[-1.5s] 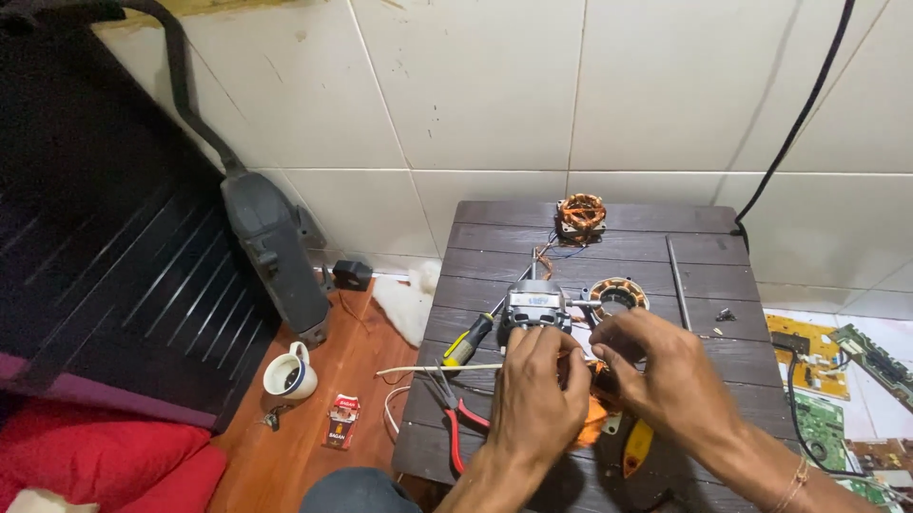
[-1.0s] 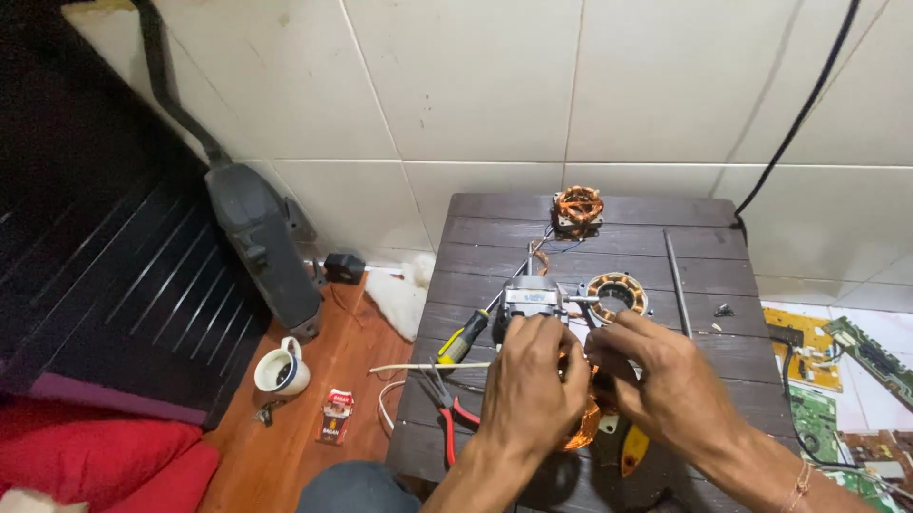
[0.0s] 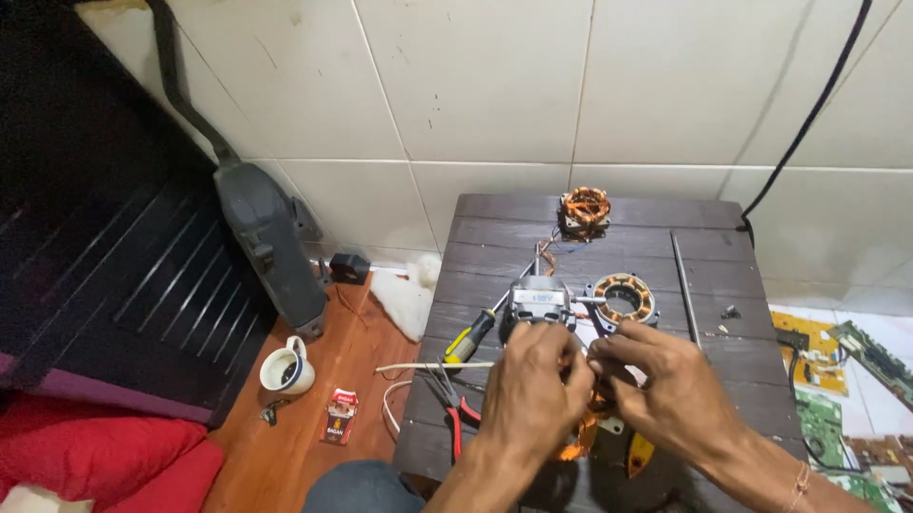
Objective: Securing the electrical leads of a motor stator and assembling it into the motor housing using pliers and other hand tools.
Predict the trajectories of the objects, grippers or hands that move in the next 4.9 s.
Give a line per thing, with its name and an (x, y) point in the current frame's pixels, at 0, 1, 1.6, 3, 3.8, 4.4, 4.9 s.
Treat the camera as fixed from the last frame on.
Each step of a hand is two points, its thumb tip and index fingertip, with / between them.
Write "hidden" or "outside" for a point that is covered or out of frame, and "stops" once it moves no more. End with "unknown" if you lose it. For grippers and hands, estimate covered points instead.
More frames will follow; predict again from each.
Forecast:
loose copper wire coil bundle: (579, 437) (584, 448) (549, 431) hidden hidden hidden (504, 397)
left hand: (580, 361)/(573, 362) (593, 370)/(580, 383) (529, 382)/(526, 354) (588, 370)/(586, 385) (584, 364)/(583, 371) (593, 365)/(585, 365) (610, 370)/(601, 365)
right hand: (605, 364)/(591, 354) (614, 368)/(597, 342) (616, 337)/(612, 328) (614, 392)/(608, 387) (610, 397)/(605, 385) (609, 400)/(606, 394) (611, 404)/(614, 397)

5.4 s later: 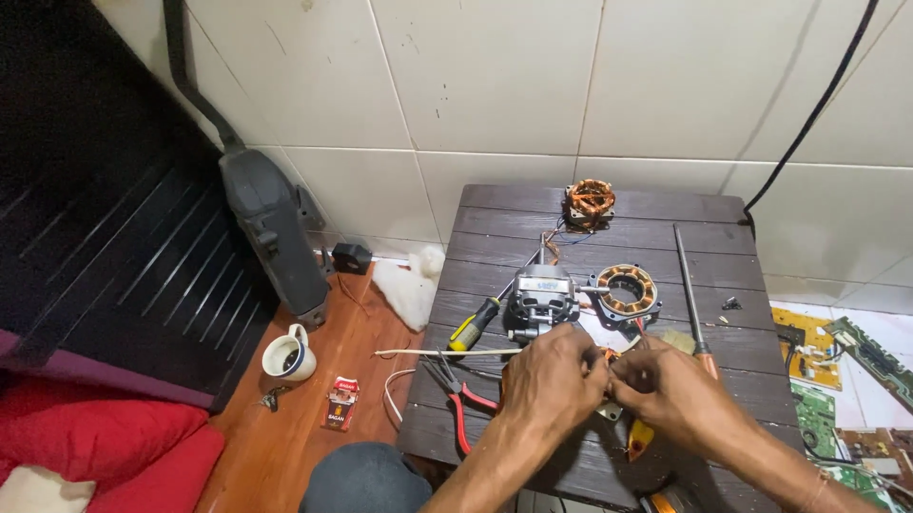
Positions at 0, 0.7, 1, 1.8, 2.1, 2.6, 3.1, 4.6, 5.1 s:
left hand: (603, 358)/(589, 366) (613, 364)/(598, 370) (605, 363)/(595, 363) (590, 371)/(586, 365) (604, 394)/(601, 385) (615, 391)/(605, 398) (615, 405)/(589, 417) (621, 342)/(632, 329) (620, 344)/(612, 340)
right hand: (605, 389)/(610, 397) (613, 391)/(612, 391) (612, 389)/(620, 402) (597, 385)/(607, 407) (619, 390)/(619, 405) (644, 394)/(615, 402) (617, 394)/(616, 406) (625, 378)/(629, 367) (616, 395)/(614, 386)

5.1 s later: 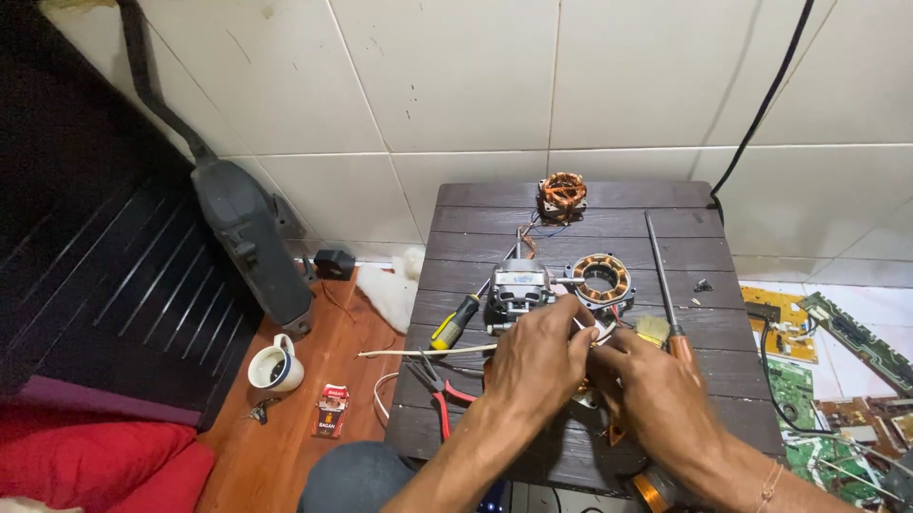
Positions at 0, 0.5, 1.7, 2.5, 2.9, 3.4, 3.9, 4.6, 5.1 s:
left hand: (593, 331)/(585, 328) (573, 327)/(570, 321) (586, 375)/(577, 388) (586, 396)/(562, 370) (568, 373)/(567, 380) (567, 331)/(565, 331) (579, 332)/(569, 332) (560, 386)/(570, 372) (565, 396)/(565, 389)
right hand: (594, 381)/(591, 372) (593, 381)/(588, 373) (601, 377)/(591, 385) (588, 369)/(592, 385) (596, 382)/(584, 385) (621, 401)/(586, 351) (595, 387)/(584, 373) (590, 374)/(584, 373) (583, 377)/(580, 369)

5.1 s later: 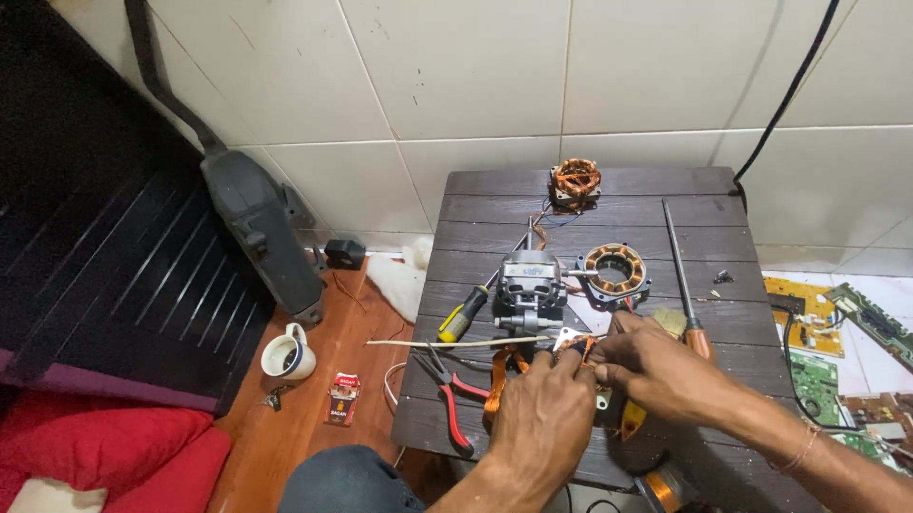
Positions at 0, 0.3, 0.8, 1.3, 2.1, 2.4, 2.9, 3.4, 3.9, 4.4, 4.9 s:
left hand: (574, 394)/(575, 387) (584, 377)/(578, 378) (600, 384)/(573, 385) (601, 400)/(583, 376) (573, 369)/(571, 378) (533, 368)/(554, 348) (565, 349)/(560, 351) (562, 356)/(561, 344) (564, 363)/(561, 349) (582, 388)/(575, 386) (589, 404)/(581, 411)
right hand: (594, 374)/(591, 366) (613, 380)/(595, 349) (600, 379)/(595, 382) (602, 375)/(599, 387) (600, 380)/(597, 384) (596, 382)/(594, 374) (591, 381)/(571, 368) (593, 386)/(580, 371) (596, 403)/(591, 374) (584, 397)/(601, 390) (589, 370)/(619, 386)

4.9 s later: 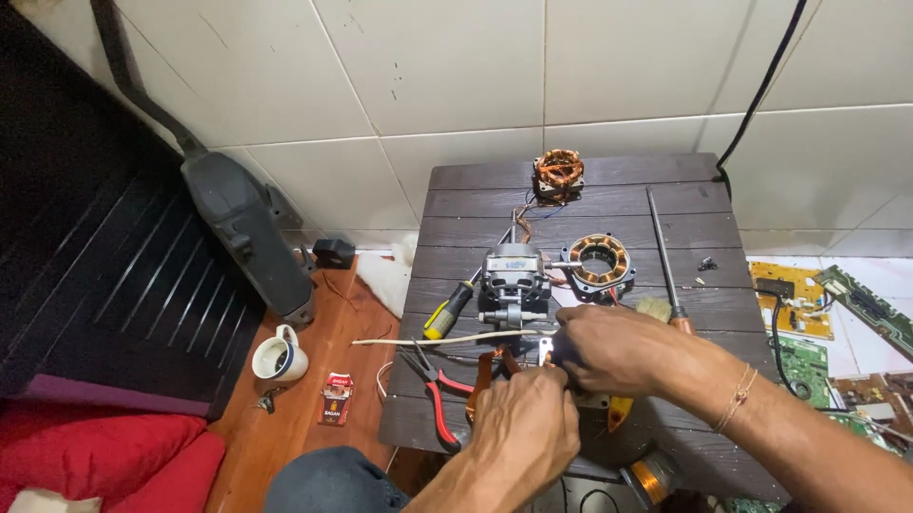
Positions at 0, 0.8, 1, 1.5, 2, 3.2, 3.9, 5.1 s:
left hand: (567, 395)/(560, 402) (564, 396)/(553, 404) (563, 407)/(564, 403) (555, 390)/(565, 390) (550, 407)/(557, 399) (557, 392)/(555, 402) (541, 369)/(549, 354) (553, 388)/(546, 389)
right hand: (567, 361)/(596, 376) (573, 358)/(580, 371) (579, 354)/(563, 364) (570, 375)/(580, 386) (604, 418)/(569, 382) (569, 384)/(574, 372) (565, 373)/(564, 359) (566, 371)/(553, 352)

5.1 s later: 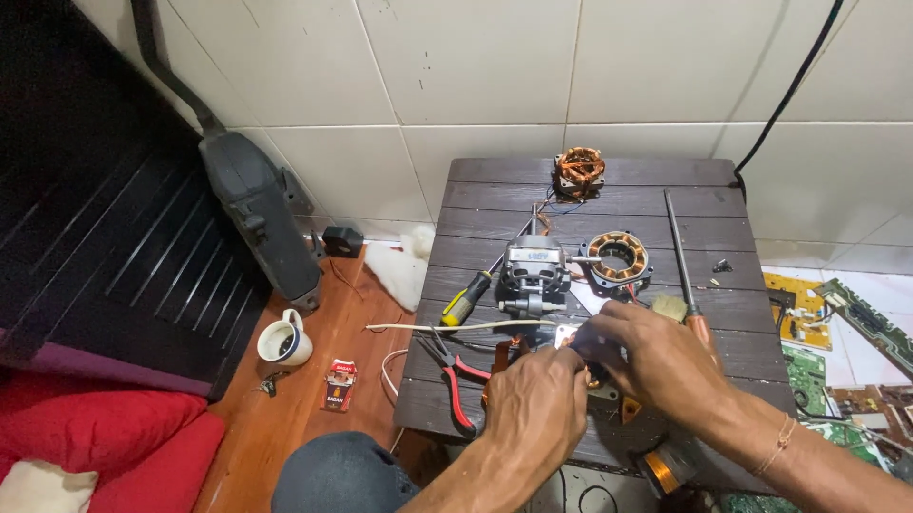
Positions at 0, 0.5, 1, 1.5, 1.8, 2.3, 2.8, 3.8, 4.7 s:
left hand: (582, 374)/(573, 376) (576, 372)/(572, 370) (579, 379)/(574, 389) (601, 385)/(584, 382) (599, 391)/(592, 386) (583, 376)/(594, 381) (581, 376)/(588, 380) (585, 386)/(587, 374) (599, 390)/(605, 395)
right hand: (593, 359)/(581, 341) (598, 369)/(590, 364) (594, 364)/(584, 362) (596, 373)/(611, 377) (610, 368)/(616, 373) (640, 421)/(622, 403) (607, 399)/(609, 387) (610, 389)/(613, 383) (635, 378)/(619, 375)

